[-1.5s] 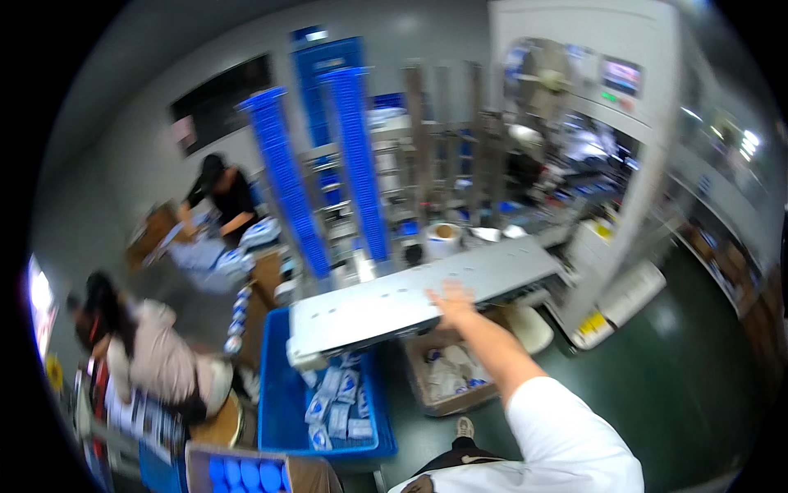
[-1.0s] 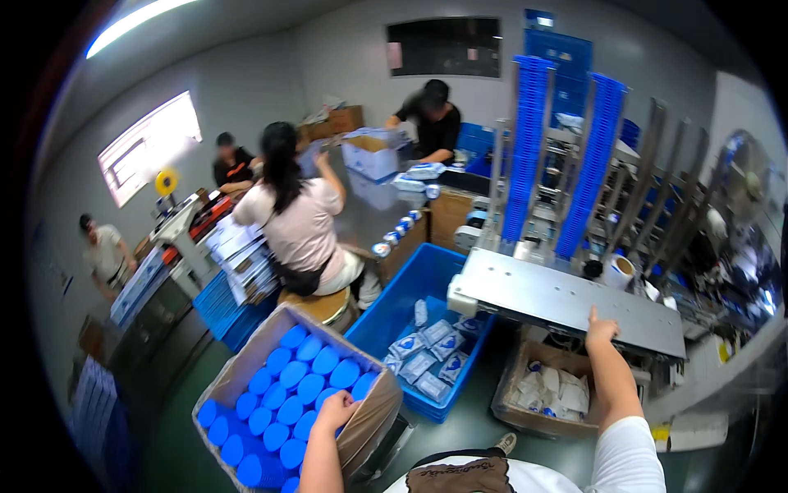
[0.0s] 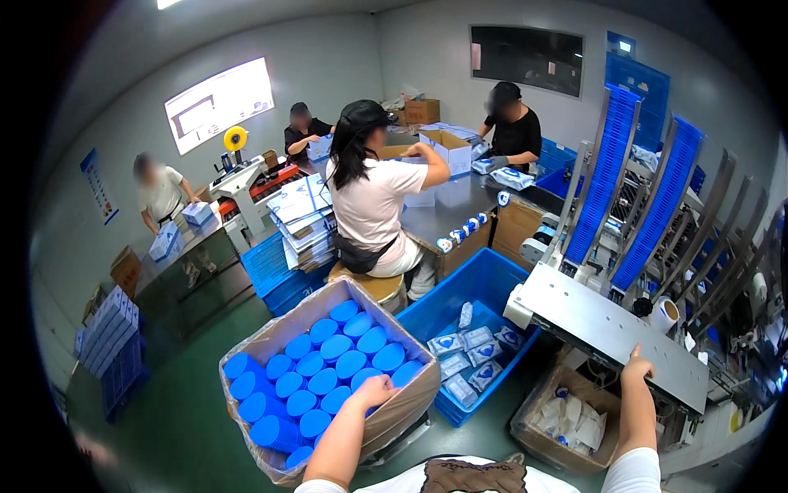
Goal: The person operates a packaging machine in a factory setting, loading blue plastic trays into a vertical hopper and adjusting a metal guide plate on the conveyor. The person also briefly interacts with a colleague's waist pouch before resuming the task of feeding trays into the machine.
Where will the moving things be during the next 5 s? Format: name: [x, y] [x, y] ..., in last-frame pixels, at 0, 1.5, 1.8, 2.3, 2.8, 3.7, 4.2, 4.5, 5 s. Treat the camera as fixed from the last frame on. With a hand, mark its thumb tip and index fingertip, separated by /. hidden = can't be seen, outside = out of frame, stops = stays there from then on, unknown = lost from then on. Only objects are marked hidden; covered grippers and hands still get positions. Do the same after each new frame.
left hand: [402, 391]/[389, 391] [400, 391]/[388, 391] [401, 392]/[388, 391] [400, 389]/[388, 389] [383, 445]/[381, 442] outside [228, 490]/[225, 489] [232, 480]/[231, 480] [202, 409]/[202, 409]
right hand: [634, 372]/[641, 341] [636, 372]/[641, 341] [636, 372]/[641, 340] [639, 371]/[642, 339] [628, 363]/[630, 338] outside/[287, 485] [249, 433]/[258, 425] [265, 402]/[275, 397] [274, 385]/[287, 385]

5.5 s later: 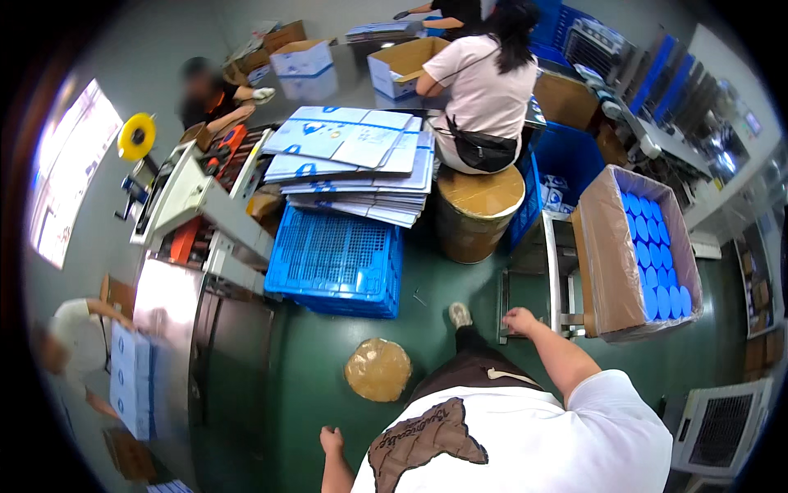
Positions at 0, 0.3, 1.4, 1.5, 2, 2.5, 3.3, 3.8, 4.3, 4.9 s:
small dark gray electronic device: hidden hidden hidden hidden hidden hidden hidden hidden [490, 184] [487, 165]
left hand: [342, 429]/[335, 427] [388, 321]/[385, 316] [466, 173]/[473, 162] [468, 175]/[477, 164] [474, 161]/[485, 157] [476, 152]/[476, 147] [476, 180]/[478, 169] [494, 189]/[488, 172] [486, 190]/[478, 177] [484, 174]/[478, 165]
right hand: [498, 320]/[502, 315] [478, 206]/[484, 206] [506, 173]/[510, 172] [509, 175]/[513, 174] [513, 170]/[516, 168] [495, 178]/[491, 175] [492, 174]/[492, 174] [500, 166]/[500, 162] [507, 183]/[511, 180] [486, 162]/[503, 158]

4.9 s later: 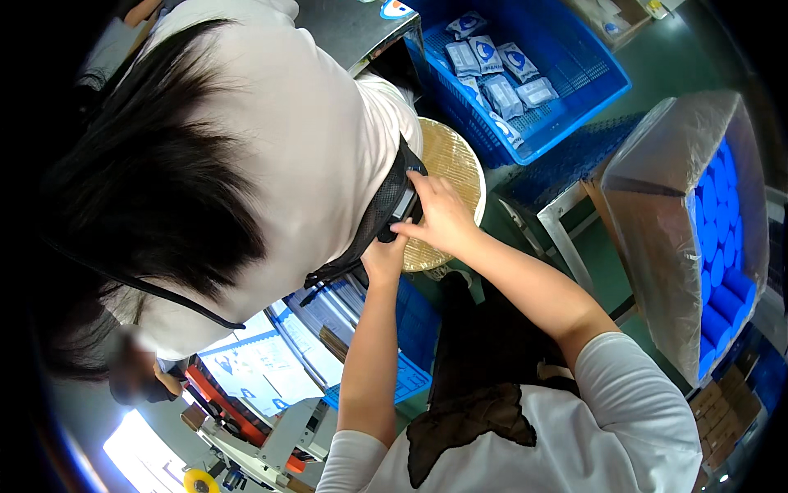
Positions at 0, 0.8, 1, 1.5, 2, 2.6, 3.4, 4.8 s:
small dark gray electronic device: [400, 210] [410, 182] [408, 179] [414, 182] [420, 183] hidden hidden hidden
left hand: [408, 222]/[385, 209] [390, 229]/[387, 218] [396, 238]/[391, 220] [414, 245]/[399, 222] [430, 259]/[423, 228] [433, 260]/[423, 229] [445, 226]/[435, 200] [423, 351]/[423, 351]
right hand: [399, 227]/[412, 175] [397, 202]/[425, 172] [395, 196]/[426, 171] [399, 198]/[431, 175] [404, 198]/[435, 177] [409, 198]/[432, 177] [432, 174]/[431, 170] [387, 296]/[388, 284]

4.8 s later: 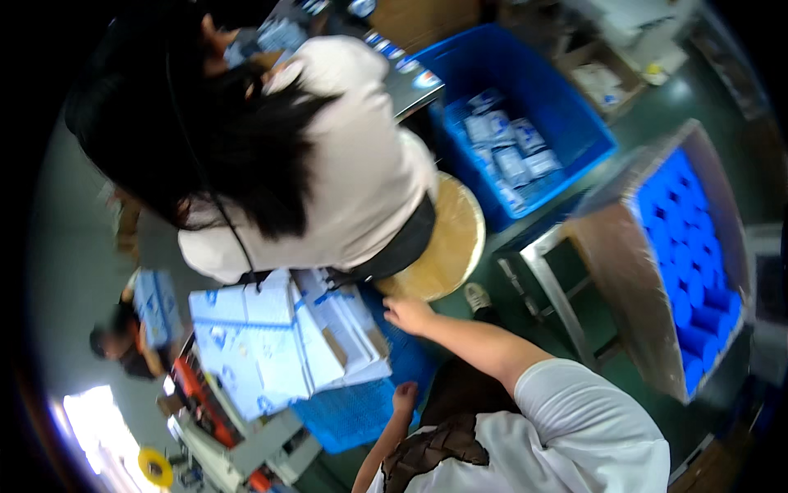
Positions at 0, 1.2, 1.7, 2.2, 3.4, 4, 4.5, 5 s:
stack of blue plastic lids: [724, 304] [724, 304] [687, 291] [680, 309] [671, 42] outside hidden hidden
left hand: [414, 384]/[413, 385] [717, 352]/[719, 342] [706, 290]/[679, 282] [701, 307]/[664, 285] [679, 64]/[652, 18] outside outside [614, 1]/outside
right hand: [388, 316]/[390, 307] [634, 406]/[634, 401] [701, 368]/[700, 364] [719, 283]/[718, 280] [680, 62]/[662, 15] [637, 14]/outside unknown

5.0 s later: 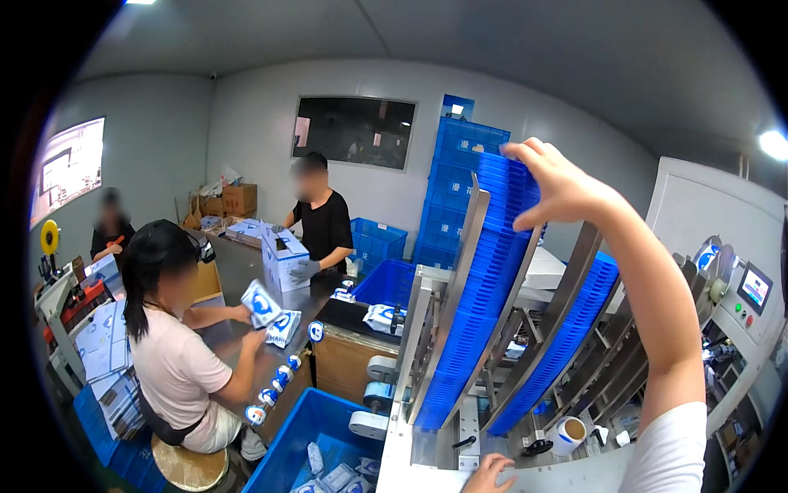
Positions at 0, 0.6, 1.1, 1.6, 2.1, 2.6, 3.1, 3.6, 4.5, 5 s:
stack of blue plastic lids: [506, 191] [507, 189] [613, 208] [602, 242] [602, 242] [602, 242] [602, 242] [602, 242] [602, 242] hidden
stack of blue plastic lids: hidden hidden hidden hidden hidden hidden hidden hidden outside [622, 271]
left hand: [512, 477]/[512, 462] [507, 477]/[508, 463] [506, 478]/[504, 465] [501, 480]/[501, 469] outside unknown
right hand: [516, 212]/[506, 148] [505, 186]/[522, 159] [616, 224]/[623, 198] [562, 288]/[595, 232] [499, 419]/[512, 379] [455, 286]/[517, 248] [414, 458]/[406, 427] outside outside [597, 310]/[642, 242]

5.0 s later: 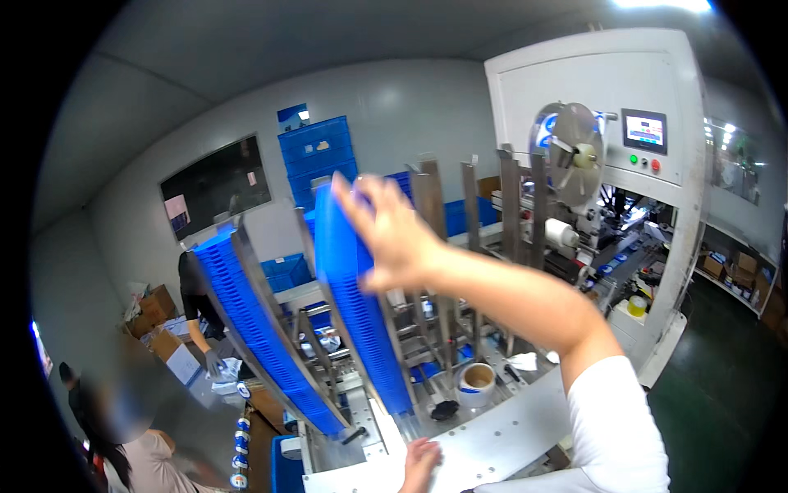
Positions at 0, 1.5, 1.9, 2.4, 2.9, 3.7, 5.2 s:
stack of blue plastic lids: [342, 234] [241, 176] [216, 231] [215, 230] [212, 230] [216, 238] [216, 238]
left hand: [433, 452]/[424, 441] [478, 445]/[471, 431] [484, 446]/[474, 429] [481, 445]/[469, 430] stops
right hand: [365, 278]/[340, 193] [252, 194]/[265, 148] [219, 245]/[234, 207] [210, 226]/[235, 205] [207, 228]/[232, 209] [330, 181]/[343, 172] [270, 375]/[252, 324]

